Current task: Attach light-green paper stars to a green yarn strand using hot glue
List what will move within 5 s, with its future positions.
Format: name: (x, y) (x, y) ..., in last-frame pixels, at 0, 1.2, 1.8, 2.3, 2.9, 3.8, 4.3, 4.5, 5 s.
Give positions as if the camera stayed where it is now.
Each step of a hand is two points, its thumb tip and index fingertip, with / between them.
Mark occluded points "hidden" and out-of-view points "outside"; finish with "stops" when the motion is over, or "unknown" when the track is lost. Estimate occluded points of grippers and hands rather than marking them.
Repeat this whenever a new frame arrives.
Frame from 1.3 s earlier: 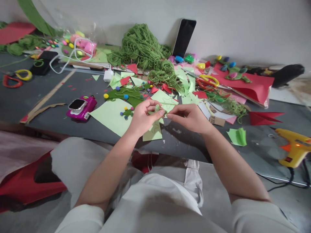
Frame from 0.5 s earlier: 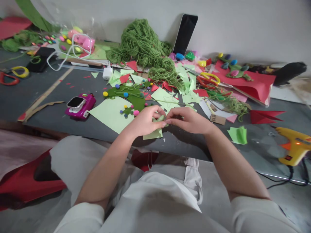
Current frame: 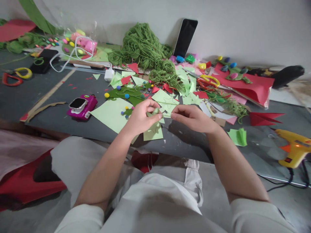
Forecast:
light-green paper star: (155, 113) (152, 114) (151, 111) (160, 110) (162, 112) (165, 114) stops
green yarn strand: (167, 115) (168, 114) (173, 118) (179, 118) stops
yellow hot glue gun: (295, 146) (295, 146) (295, 146) outside (215, 138) (203, 138) stops
left hand: (163, 115)/(158, 110) (161, 119)/(155, 112) (160, 116)/(153, 109) (170, 115)/(160, 107) (171, 116)/(163, 109) (174, 119)/(165, 111) stops
right hand: (171, 116)/(174, 120) (177, 115)/(177, 116) (243, 126)/(240, 127) (276, 143)/(266, 135) (200, 144)/(198, 143) (191, 143)/(189, 140) (190, 143)/(187, 139) stops

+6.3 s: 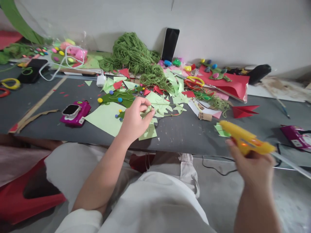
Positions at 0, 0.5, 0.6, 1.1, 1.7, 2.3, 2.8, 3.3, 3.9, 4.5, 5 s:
light-green paper star: (148, 111) (151, 113) (152, 113) (154, 114) (155, 115) (150, 112) (150, 107) (153, 110) (158, 123) (154, 117) (149, 108)
green yarn strand: (165, 116) (169, 115) (169, 116) (169, 116) (161, 114) (161, 115) (159, 114) (161, 118) (164, 123) (160, 119) (157, 114)
yellow hot glue gun: (246, 140) (253, 134) (255, 132) (263, 125) stops
left hand: (154, 113)/(149, 108) (159, 115)/(152, 109) (160, 115)/(153, 109) (161, 117)/(155, 110) (161, 119)/(155, 112) (157, 114)/(150, 110) (158, 108)/(148, 105) (161, 113)/(151, 106) (164, 129)/(159, 119) (159, 120)/(154, 114) (156, 109)/(147, 106)

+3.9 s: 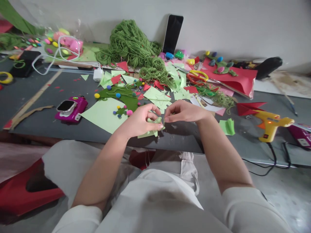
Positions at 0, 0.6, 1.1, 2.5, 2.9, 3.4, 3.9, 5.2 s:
light-green paper star: (157, 121) (154, 114) (148, 105) (149, 104) (149, 104) (154, 112) (154, 119) (149, 110)
green yarn strand: (164, 121) (160, 116) (157, 111) (158, 108) (157, 108) (160, 115) (159, 122) (156, 111)
left hand: (164, 127)/(159, 116) (159, 118)/(154, 111) (155, 106)/(147, 102) (157, 105)/(145, 100) (156, 105)/(144, 100) (159, 115)/(152, 104) (159, 125)/(156, 111) (155, 110)/(148, 103)
right hand: (165, 121)/(167, 123) (161, 115)/(162, 117) (161, 115)/(161, 117) (161, 109)/(158, 110) (160, 110)/(161, 115) (160, 119)/(159, 118) (159, 121)/(160, 123) (160, 115)/(159, 116)

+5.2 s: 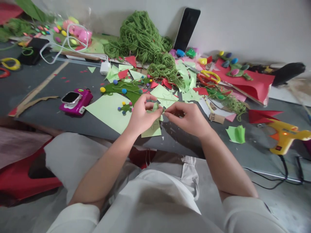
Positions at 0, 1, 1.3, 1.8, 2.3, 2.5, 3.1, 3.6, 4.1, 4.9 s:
left hand: (163, 110)/(156, 102) (166, 107)/(155, 99) (165, 108)/(157, 97) (163, 112)/(160, 98) (164, 114)/(160, 99) (165, 114)/(160, 100) (165, 110)/(160, 101) (166, 110)/(161, 104) (168, 115)/(165, 109) (164, 108)/(157, 104)

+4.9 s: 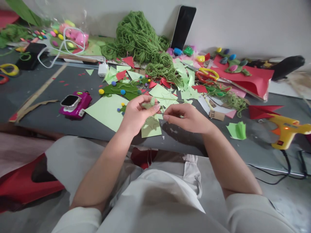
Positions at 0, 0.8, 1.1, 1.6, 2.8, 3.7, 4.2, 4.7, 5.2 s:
light-green paper star: (152, 104) (155, 104) (156, 104) (155, 103) (158, 103) (159, 108) (161, 117) (161, 118) (160, 116)
green yarn strand: (162, 113) (163, 112) (164, 110) (165, 106) (165, 107) (165, 108) (170, 116) (171, 117) (169, 115)
left hand: (163, 108)/(156, 103) (162, 106)/(155, 101) (162, 106)/(156, 102) (160, 105)/(154, 101) (161, 105)/(156, 101) (162, 107)/(157, 103) (165, 114)/(158, 109) (164, 113)/(158, 113) (162, 113)/(156, 111)
right hand: (164, 118)/(166, 121) (165, 117)/(167, 119) (165, 117)/(168, 120) (169, 115)/(163, 110) (166, 109)/(168, 111) (165, 117)/(168, 115) (171, 125)/(173, 120) (170, 122)/(171, 120) (167, 119)/(169, 118)

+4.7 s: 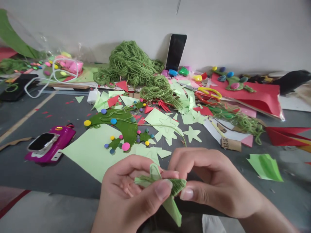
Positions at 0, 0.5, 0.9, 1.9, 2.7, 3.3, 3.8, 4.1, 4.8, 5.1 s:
light-green paper star: (162, 189) (159, 178) (153, 160) (158, 164) (154, 161) (157, 161) (156, 158) (156, 155) (153, 150) (149, 148)
green yarn strand: (178, 186) (173, 176) (164, 159) (169, 162) (164, 158) (167, 161) (167, 164) (173, 166) (171, 166) (170, 168)
left hand: (166, 181)/(156, 173) (163, 173)/(153, 167) (155, 159)/(147, 152) (162, 162)/(154, 158) (155, 158)/(146, 152) (161, 159)/(154, 155) (164, 158)/(156, 152) (167, 162)/(157, 149) (163, 156)/(153, 147) (157, 153)/(149, 147)
right hand: (178, 197)/(180, 194) (172, 184)/(175, 181) (174, 163)/(168, 160) (171, 159)/(172, 165) (168, 162)/(170, 167) (170, 162)/(169, 159) (165, 154)/(170, 160) (165, 151)/(171, 156) (164, 155)/(168, 158) (163, 152)/(164, 155)

